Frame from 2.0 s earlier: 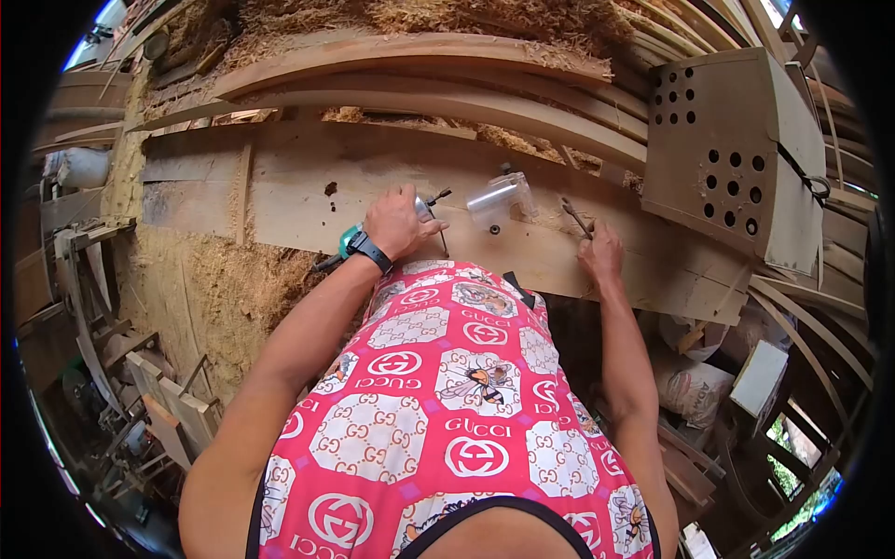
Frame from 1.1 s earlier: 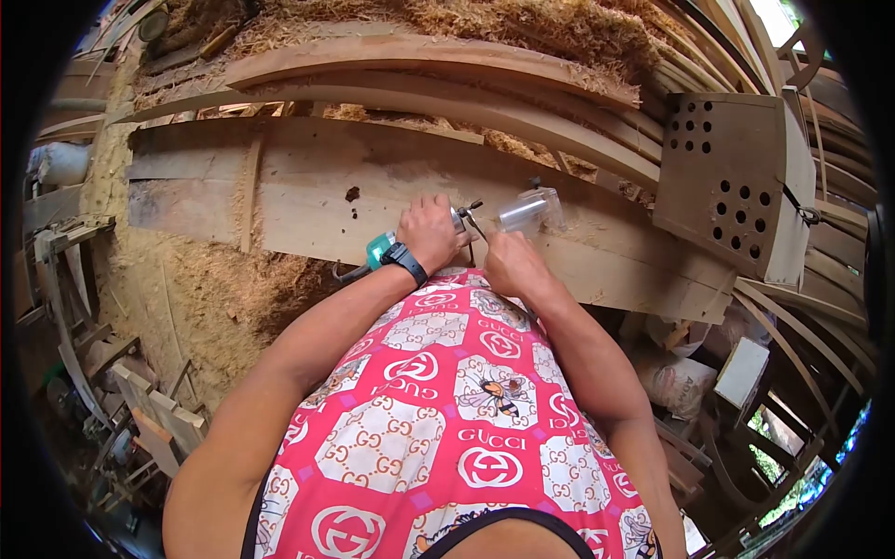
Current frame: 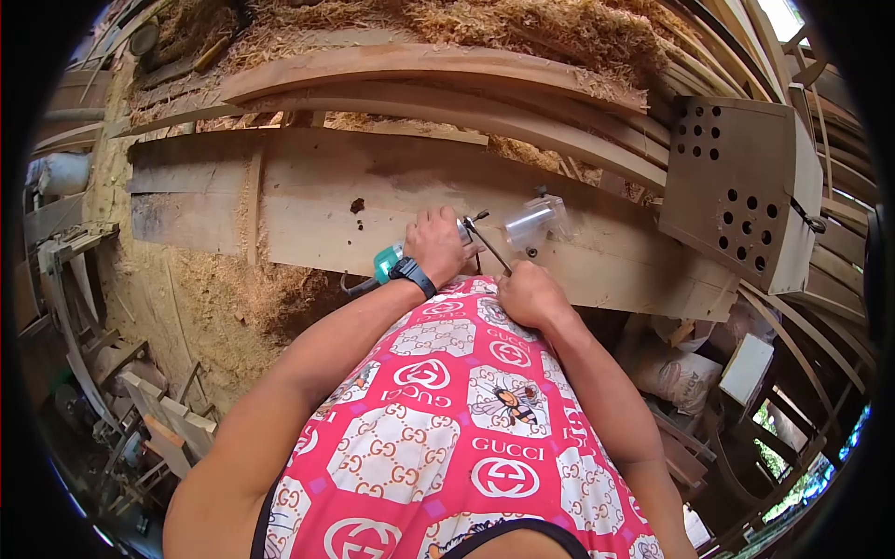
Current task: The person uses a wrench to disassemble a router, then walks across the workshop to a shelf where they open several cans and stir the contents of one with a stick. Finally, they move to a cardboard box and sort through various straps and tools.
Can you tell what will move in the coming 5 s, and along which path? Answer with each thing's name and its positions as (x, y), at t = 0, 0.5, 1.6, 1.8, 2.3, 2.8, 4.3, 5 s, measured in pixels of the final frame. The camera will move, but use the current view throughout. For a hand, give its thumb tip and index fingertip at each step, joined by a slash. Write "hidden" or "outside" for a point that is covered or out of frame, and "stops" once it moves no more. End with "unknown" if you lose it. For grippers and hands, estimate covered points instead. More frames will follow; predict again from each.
large steel wrench: (494, 253) (493, 253) (503, 259) (525, 278) (553, 304) (550, 311) (573, 258) (573, 258)
left hand: (478, 248)/(451, 221) (477, 246)/(450, 220) (479, 244)/(458, 210) (475, 232)/(460, 220) (476, 229)/(476, 197) (474, 228)/(473, 197) (475, 228)/(464, 217) (474, 227)/(463, 215)
right hand: (504, 279)/(514, 286) (497, 278)/(508, 293) (514, 285)/(513, 287) (532, 302)/(530, 303) (551, 325)/(546, 325) (548, 329)/(545, 330) (501, 282)/(503, 275) (478, 265)/(483, 259)

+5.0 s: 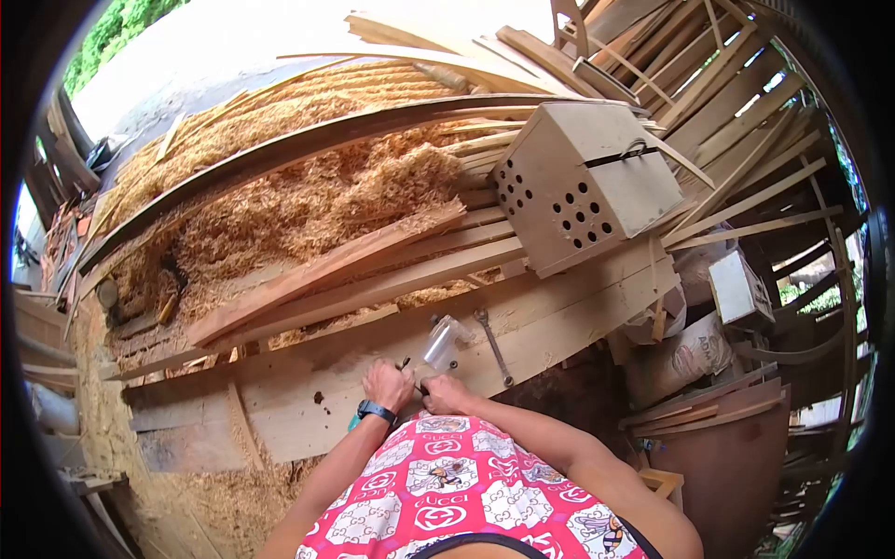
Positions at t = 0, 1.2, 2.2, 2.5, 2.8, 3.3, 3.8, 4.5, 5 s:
large steel wrench: (494, 347) (494, 347) (494, 347) (494, 347) (494, 347) (493, 345) (489, 413) (437, 400) (439, 386)
right hand: (426, 397)/(429, 391) (428, 395)/(432, 390) (433, 396)/(440, 394) (427, 391)/(433, 390) (430, 391)/(438, 387) (499, 362)/(507, 346) (506, 412)/(497, 403) (448, 400)/(453, 399) (451, 389)/(455, 389)

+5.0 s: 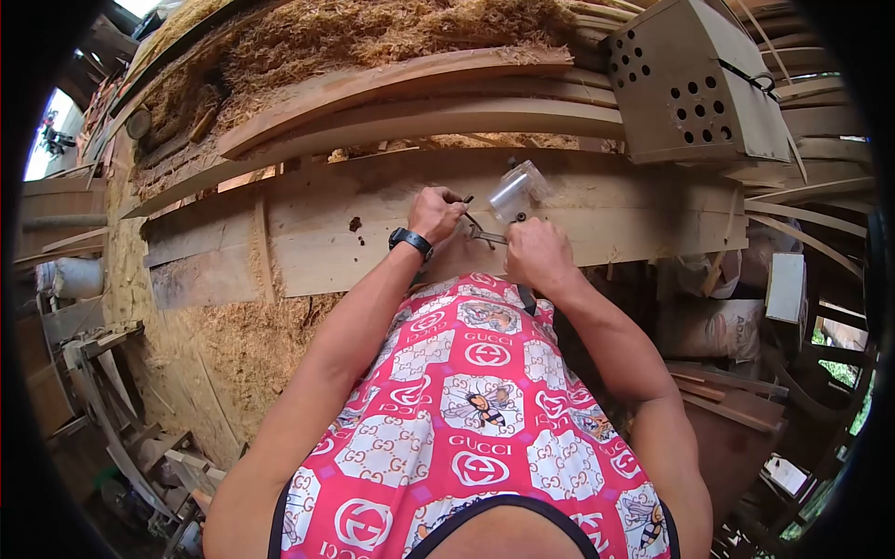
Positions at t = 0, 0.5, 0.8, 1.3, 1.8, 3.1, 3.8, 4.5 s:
large steel wrench: (503, 240) (508, 245) (512, 259) (512, 239) (466, 218) stops
left hand: (465, 205)/(457, 203) (471, 212)/(463, 208) (470, 211)/(463, 208) (444, 200)/(440, 195) (447, 251)/(431, 224) (447, 258)/(434, 235) stops
right hand: (515, 249)/(519, 251) (517, 257)/(521, 258) (526, 269)/(529, 270) (531, 267)/(530, 258) (491, 256)/(474, 222) (491, 253)/(471, 222) (489, 253)/(469, 220) (486, 247)/(470, 213)

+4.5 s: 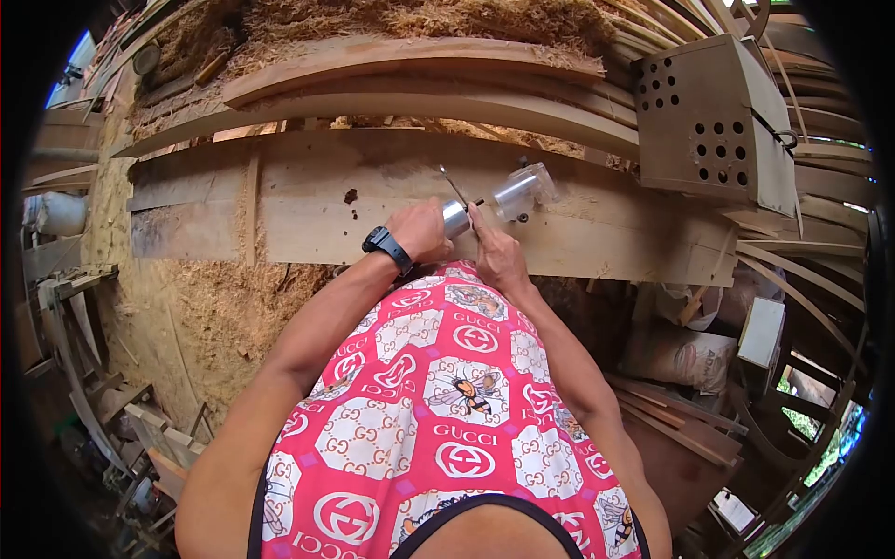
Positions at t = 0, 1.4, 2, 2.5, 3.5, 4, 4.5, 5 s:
teal and silver trim router: (428, 232) (424, 229) (392, 229) (378, 220) (388, 219) stops
large steel wrench: (466, 203) (469, 201) (535, 248) (565, 234) stops
router bit: (480, 203) hidden (419, 260) (419, 260) (442, 256) (476, 249) hidden hidden
small dark collet nut: hidden hidden (411, 256) (411, 256) (432, 249) (466, 246) hidden hidden
left hand: (440, 244)/(430, 218) (439, 245)/(425, 215) (416, 233)/(416, 217) (401, 217)/(390, 200) (407, 226)/(400, 194) (464, 251)/(469, 241) (479, 268)/(464, 263) (464, 261)/(447, 267)
right hand: (483, 238)/(473, 202) (485, 244)/(478, 207) (550, 267)/(549, 258) (579, 261)/(580, 247) (443, 261)/(449, 255) (476, 257)/(482, 249) (476, 277)/(484, 269) (461, 281)/(476, 272)

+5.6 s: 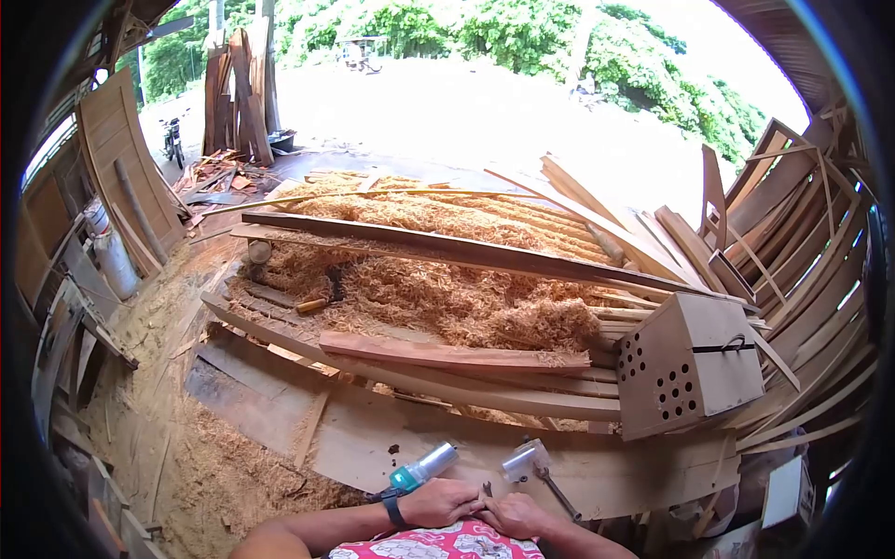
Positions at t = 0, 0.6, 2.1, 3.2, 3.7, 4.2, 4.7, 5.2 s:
router bit: hidden hidden hidden (514, 510) (526, 483) hidden hidden hidden
left hand: (483, 507)/(469, 505) (478, 505)/(466, 500) (446, 485)/(443, 482) (484, 496)/(476, 498) (470, 491)/(469, 495) (475, 490)/(483, 486) (480, 472)/(485, 463) (483, 457)/(480, 459)
right hand: (477, 515)/(478, 504) (478, 508)/(492, 503) (494, 523)/(504, 520) (509, 520)/(523, 520) (524, 493)/(531, 501) (536, 506)/(529, 495) (509, 513)/(506, 514) (529, 530)/(525, 532)

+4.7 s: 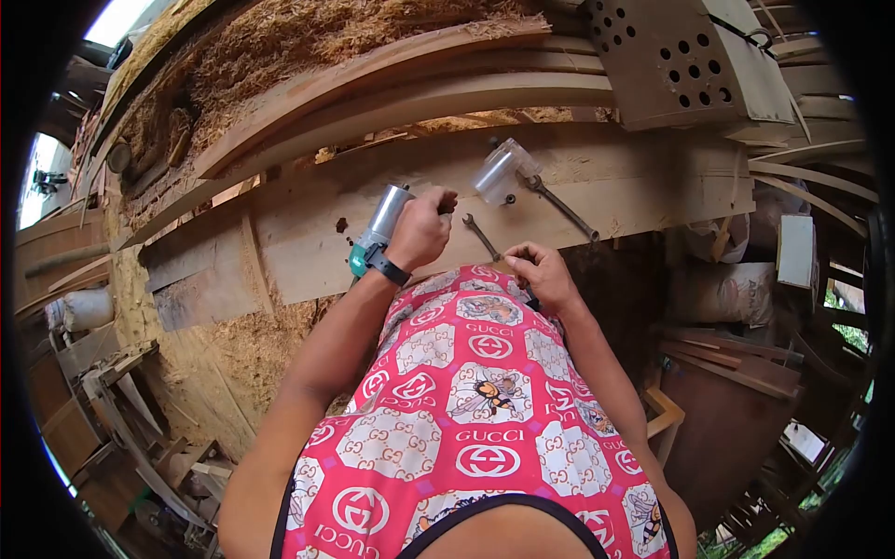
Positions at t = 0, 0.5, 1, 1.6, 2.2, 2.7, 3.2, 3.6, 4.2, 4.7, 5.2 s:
left hand: (448, 212)/(450, 196) (449, 187)/(447, 190) (465, 259)/(455, 253) (423, 423)/(418, 423) (419, 519)/(417, 516) (408, 532)/(411, 528) outside/(412, 557) outside outside outside outside
right hand: (508, 259)/(505, 259) (541, 276)/(537, 277) (584, 250)/(580, 249) (389, 398)/(386, 395) (419, 539)/(424, 527) (381, 554)/(385, 551) outside outside outside outside outside

